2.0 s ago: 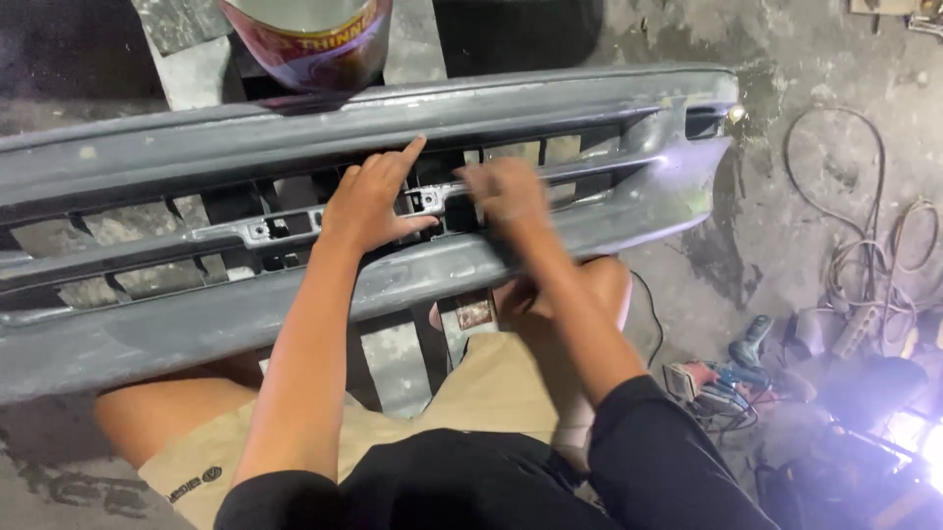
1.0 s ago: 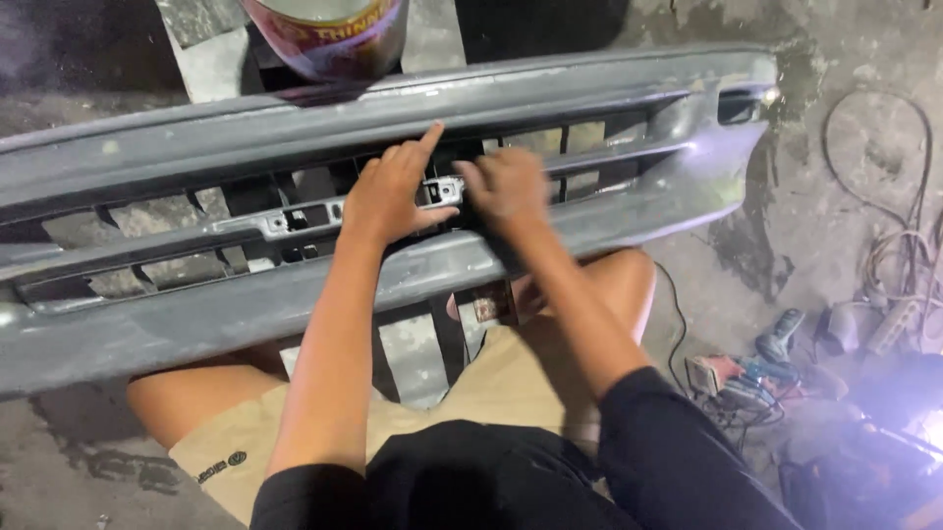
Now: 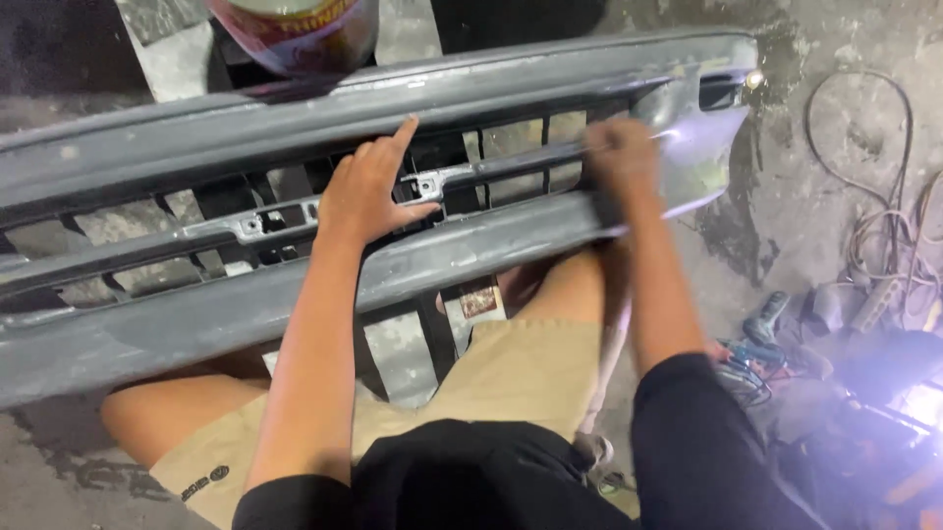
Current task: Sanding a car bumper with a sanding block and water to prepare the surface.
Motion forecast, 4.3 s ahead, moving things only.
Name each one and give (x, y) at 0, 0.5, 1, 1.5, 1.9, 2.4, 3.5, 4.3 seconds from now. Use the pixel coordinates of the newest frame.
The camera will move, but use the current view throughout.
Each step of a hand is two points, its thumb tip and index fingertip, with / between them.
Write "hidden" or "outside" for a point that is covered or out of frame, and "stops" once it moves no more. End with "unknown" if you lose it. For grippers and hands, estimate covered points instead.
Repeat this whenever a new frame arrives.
black sandpaper piece: (517, 159) (415, 185) (594, 143) (553, 157) (515, 169) (460, 187) (642, 184) (679, 177)
left hand: (431, 213)/(412, 118) (406, 213)/(405, 125) (425, 213)/(405, 122) (427, 210)/(406, 118) (428, 209)/(410, 121) (414, 211)/(420, 121) (585, 193)/(579, 144) (584, 186)/(607, 143)
right hand: (591, 134)/(599, 146) (401, 174)/(421, 184) (581, 129)/(583, 142) (553, 154)/(554, 146) (501, 146)/(517, 163) (431, 179)/(431, 194) (666, 180)/(657, 183) (679, 175)/(695, 155)

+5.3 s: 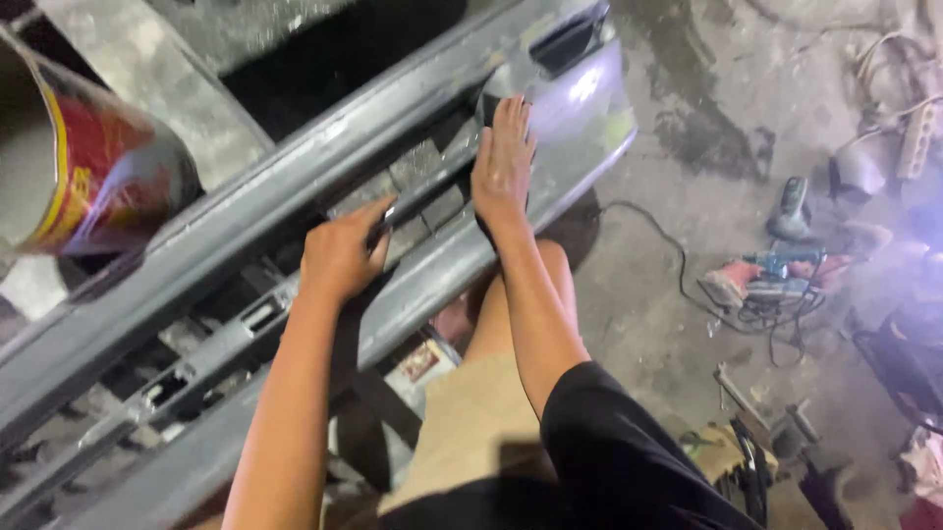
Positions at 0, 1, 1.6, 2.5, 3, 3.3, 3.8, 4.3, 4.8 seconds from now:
black sandpaper piece: (494, 110) (488, 109) (495, 108) (480, 120) (471, 127) (467, 123) (405, 180) (342, 239) (362, 238)
left hand: (384, 238)/(390, 204) (385, 236)/(388, 201) (386, 240)/(390, 204) (386, 238)/(368, 180) (390, 236)/(371, 178) (389, 235)/(368, 174) (362, 251)/(332, 198) (350, 263)/(318, 211) (348, 258)/(310, 210)
right hand: (486, 131)/(507, 97) (488, 143)/(499, 107) (488, 131)/(508, 99) (444, 184)/(457, 143) (469, 154)/(476, 121) (462, 158)/(472, 123) (389, 221)/(382, 180) (352, 268)/(336, 229) (374, 254)/(356, 223)

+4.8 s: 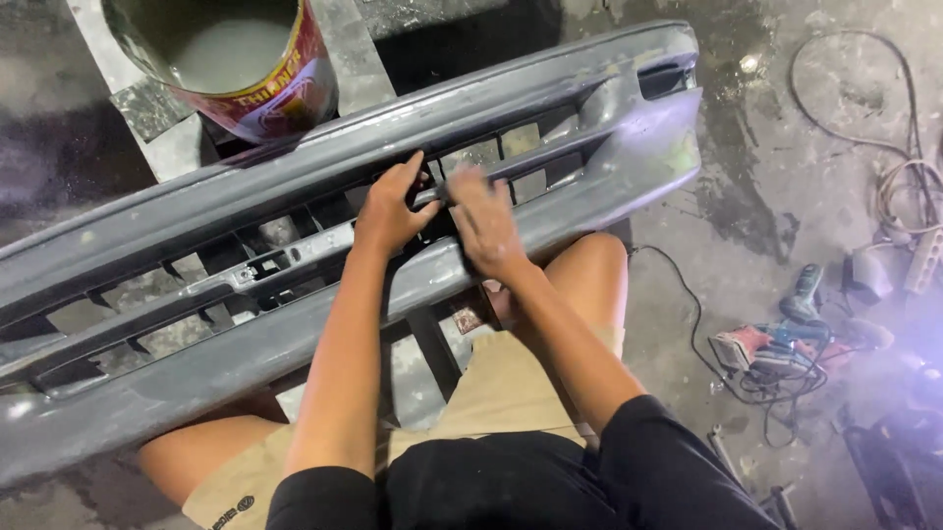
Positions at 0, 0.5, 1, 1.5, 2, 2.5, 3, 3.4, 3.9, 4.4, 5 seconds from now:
black sandpaper piece: (449, 193) (606, 177) (591, 174) (592, 176) (593, 172) (577, 167) (503, 177) (531, 180) (565, 182) (586, 174) (574, 158)
left hand: (433, 205)/(419, 155) (460, 217)/(474, 173) (516, 189)/(531, 150) (549, 167)/(576, 132) (500, 176)/(527, 136) (399, 211)/(403, 192) (403, 212)/(403, 199) (402, 211)/(401, 201) (405, 216)/(401, 208) (409, 222)/(409, 201) (440, 215)/(435, 186)
right hand: (455, 209)/(448, 179) (631, 181)/(616, 175) (604, 173)/(603, 171) (602, 178)/(599, 170) (603, 170)/(609, 165) (558, 160)/(583, 151) (480, 152)/(534, 161) (478, 155)/(549, 152) (518, 144)/(582, 153) (577, 149)/(607, 151) (556, 146)/(589, 142)

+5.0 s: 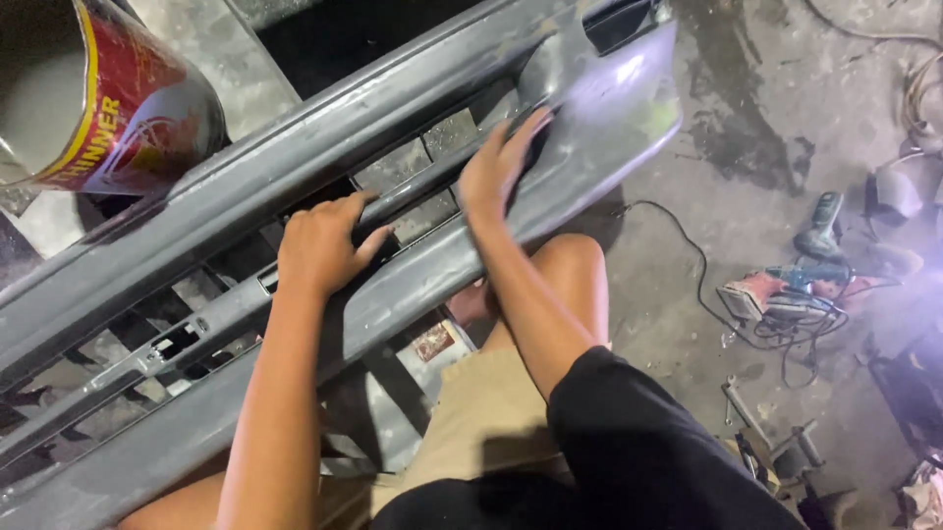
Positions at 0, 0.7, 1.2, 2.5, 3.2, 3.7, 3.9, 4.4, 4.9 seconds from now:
black sandpaper piece: (530, 135) (529, 133) (522, 136) (516, 137) (439, 279) (418, 327) (408, 344) (410, 364) (407, 391)
left hand: (380, 235)/(368, 202) (380, 234)/(369, 200) (375, 237)/(367, 202) (377, 236)/(367, 199) (401, 262)/(393, 232) (389, 307)/(390, 305) (373, 324)/(384, 329) (379, 342)/(387, 337) (369, 366)/(394, 360)
right hand: (505, 125)/(546, 110) (496, 125)/(540, 108) (497, 130)/(535, 107) (487, 138)/(522, 114) (456, 255)/(443, 240) (439, 297)/(425, 288) (427, 316)/(417, 304) (429, 327)/(410, 331) (417, 348)/(419, 363)

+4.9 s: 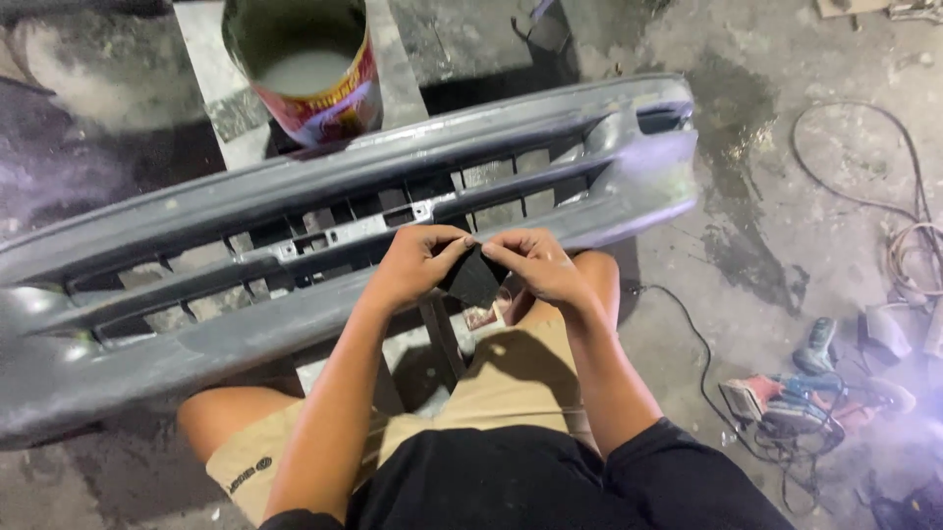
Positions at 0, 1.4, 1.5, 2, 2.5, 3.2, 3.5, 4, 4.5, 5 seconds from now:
black sandpaper piece: (473, 277) (575, 201) (552, 199) hidden hidden (559, 191) (552, 184) (543, 193) (528, 199) (534, 194)
left hand: (459, 240)/(475, 244) (456, 225)/(465, 205) (446, 229)/(452, 211) (443, 222)/(455, 200) (444, 216)/(457, 196) (441, 217)/(452, 199) (438, 220)/(449, 197) (438, 220)/(450, 193) (440, 223)/(450, 196) (438, 225)/(443, 202)
right hand: (487, 249)/(484, 263) (571, 205)/(579, 205) (562, 196)/(573, 186) (540, 182)/(562, 182) (523, 189)/(544, 189) (557, 184)/(577, 184) (544, 183)/(567, 181) (526, 182)/(551, 176) (513, 191)/(539, 191) (520, 179)/(548, 184)

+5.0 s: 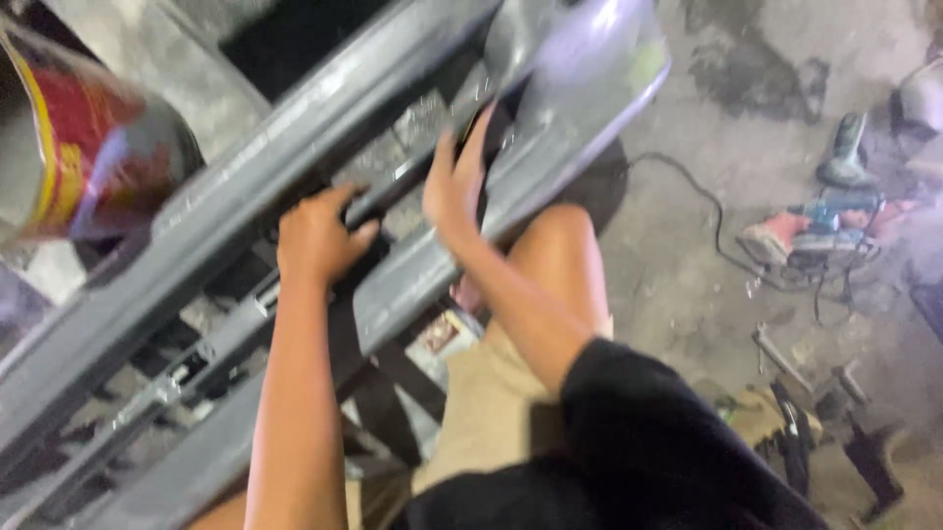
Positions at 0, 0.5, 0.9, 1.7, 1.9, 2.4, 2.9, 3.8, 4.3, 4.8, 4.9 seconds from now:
black sandpaper piece: (474, 135) (484, 144) (474, 142) (462, 152) (493, 138) (499, 122) (478, 152) (455, 196) (465, 184) (460, 178) (459, 177)
left hand: (368, 230)/(359, 192) (366, 236)/(360, 200) (369, 230)/(359, 192) (368, 234)/(356, 197) (373, 235)/(361, 199) (371, 232)/(362, 202) (372, 238)/(365, 205) (347, 270)/(337, 215) (349, 269)/(336, 217) (360, 266)/(341, 224) (362, 267)/(341, 224)
right hand: (444, 128)/(489, 105) (436, 114)/(500, 106) (423, 139)/(485, 120) (405, 149)/(481, 124) (431, 119)/(506, 105) (446, 103)/(522, 94) (408, 144)/(490, 118) (433, 148)/(470, 127) (442, 149)/(469, 124) (446, 149)/(473, 126) (440, 159)/(465, 134)

